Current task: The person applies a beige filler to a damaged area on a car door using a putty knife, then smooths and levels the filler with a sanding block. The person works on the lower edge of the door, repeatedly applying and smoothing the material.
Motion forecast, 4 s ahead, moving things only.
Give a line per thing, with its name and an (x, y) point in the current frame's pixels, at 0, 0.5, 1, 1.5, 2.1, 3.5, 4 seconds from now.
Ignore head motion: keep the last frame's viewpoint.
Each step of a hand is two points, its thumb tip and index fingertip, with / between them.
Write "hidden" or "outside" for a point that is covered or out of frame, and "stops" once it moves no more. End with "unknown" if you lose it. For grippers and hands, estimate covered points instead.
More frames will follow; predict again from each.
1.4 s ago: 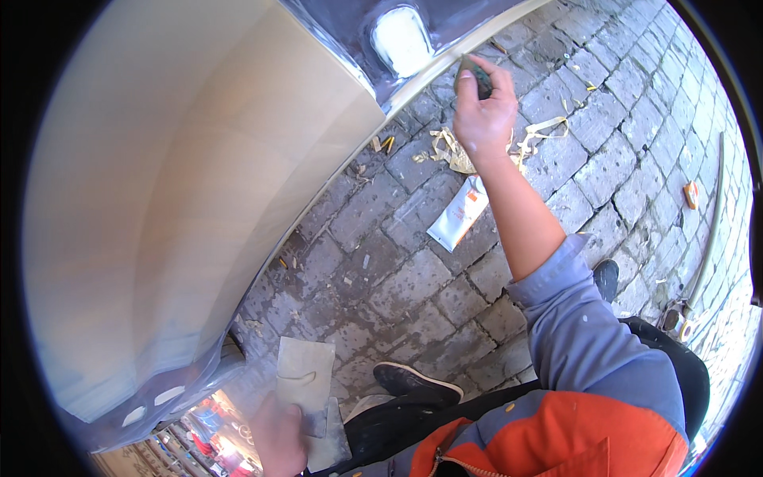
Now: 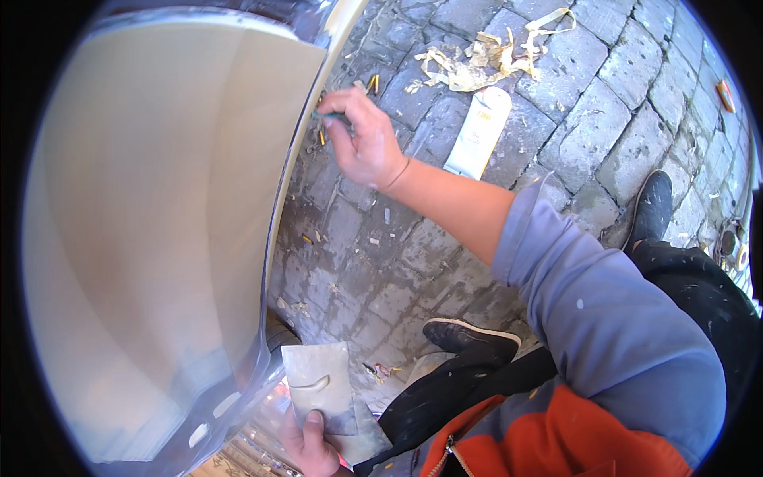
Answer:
teal plastic spreader: (335, 118) (294, 221) (285, 282) (361, 140) (398, 0) (295, 230) (288, 275)
metal putty knives with filler: (328, 399) (320, 415) (320, 421) (327, 401) (323, 377) (324, 403) (330, 407)
left hand: (307, 415)/(298, 395) (303, 435)/(287, 411) (304, 441)/(289, 422) (310, 417)/(303, 396) (309, 383)/(313, 382) (305, 425)/(295, 400) (311, 431)/(300, 409)
right hand: (333, 120)/(325, 110) (300, 225)/(291, 220) (290, 284)/(279, 280) (366, 127)/(369, 115) outside (299, 234)/(288, 232) (298, 276)/(285, 274)

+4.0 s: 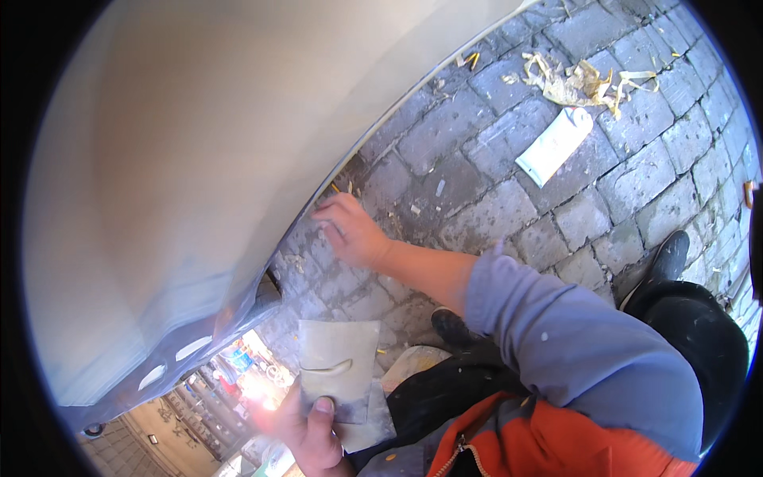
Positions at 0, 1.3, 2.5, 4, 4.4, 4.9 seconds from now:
teal plastic spreader: (322, 215) hidden (588, 130) outside outside outside
metal putty knives with filler: (342, 379) (388, 360) (517, 170) (479, 239) stops
left hand: (313, 405)/(301, 375) (366, 373)/(368, 347) (501, 185)/(507, 165) (471, 235)/(474, 226) stops
right hand: (331, 220)/(320, 212) (557, 50)/(553, 37) (605, 180)/(577, 138) outside (543, 4)/outside outside

